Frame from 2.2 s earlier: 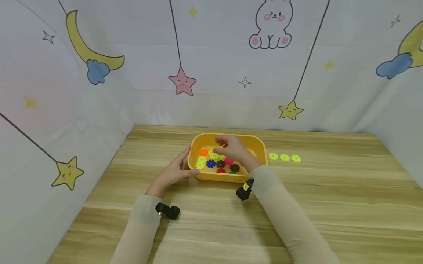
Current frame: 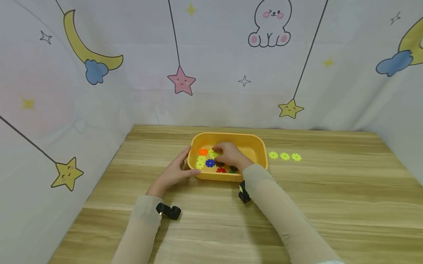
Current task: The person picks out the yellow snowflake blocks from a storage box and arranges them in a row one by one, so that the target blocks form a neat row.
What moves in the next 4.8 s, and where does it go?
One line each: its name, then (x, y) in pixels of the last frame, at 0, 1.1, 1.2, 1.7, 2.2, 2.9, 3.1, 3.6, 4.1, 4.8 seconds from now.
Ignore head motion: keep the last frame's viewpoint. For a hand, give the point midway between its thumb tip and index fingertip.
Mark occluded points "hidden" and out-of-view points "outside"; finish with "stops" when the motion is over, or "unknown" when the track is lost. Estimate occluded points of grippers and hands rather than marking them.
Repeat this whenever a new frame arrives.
yellow snowflake block: hidden (213, 151) (214, 150) (218, 147) (239, 139) (277, 137) (290, 140) (307, 147) (309, 153) (308, 156)

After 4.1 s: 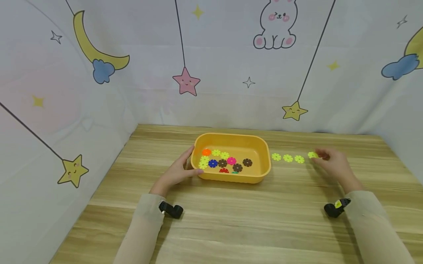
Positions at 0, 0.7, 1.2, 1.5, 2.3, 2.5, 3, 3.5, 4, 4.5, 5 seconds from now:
right hand: (307, 153) (306, 156) (306, 156) (306, 155) (290, 134) (280, 132) (261, 129) (239, 134) (216, 142) (204, 149) (201, 155)

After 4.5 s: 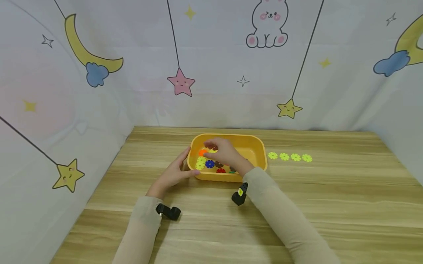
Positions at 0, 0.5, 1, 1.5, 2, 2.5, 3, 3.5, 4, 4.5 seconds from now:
right hand: (201, 149) (197, 155) (195, 159) (196, 163) stops

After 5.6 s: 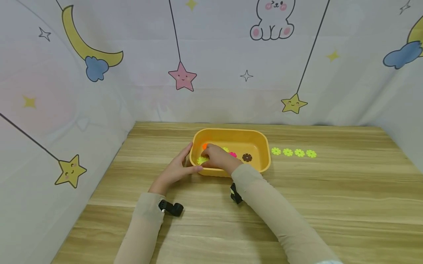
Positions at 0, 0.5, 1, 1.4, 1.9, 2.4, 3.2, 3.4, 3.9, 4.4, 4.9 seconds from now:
yellow snowflake block: (202, 160) (202, 157) (206, 151) (218, 144) (250, 134) (296, 133) (323, 148) (324, 151) (322, 154) stops
right hand: (198, 161) (198, 158) (202, 152) (214, 145) (246, 136) (290, 134) (317, 148) (318, 150) (316, 152) (316, 153) (313, 140)

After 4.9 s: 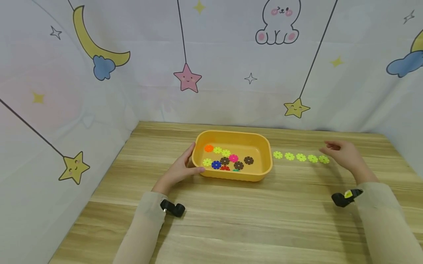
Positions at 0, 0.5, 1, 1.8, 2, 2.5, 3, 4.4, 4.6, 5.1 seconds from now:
right hand: (316, 144) (295, 134) (271, 133) (242, 138) (235, 140) (223, 143) (212, 146) (202, 160) (203, 161) (203, 163)

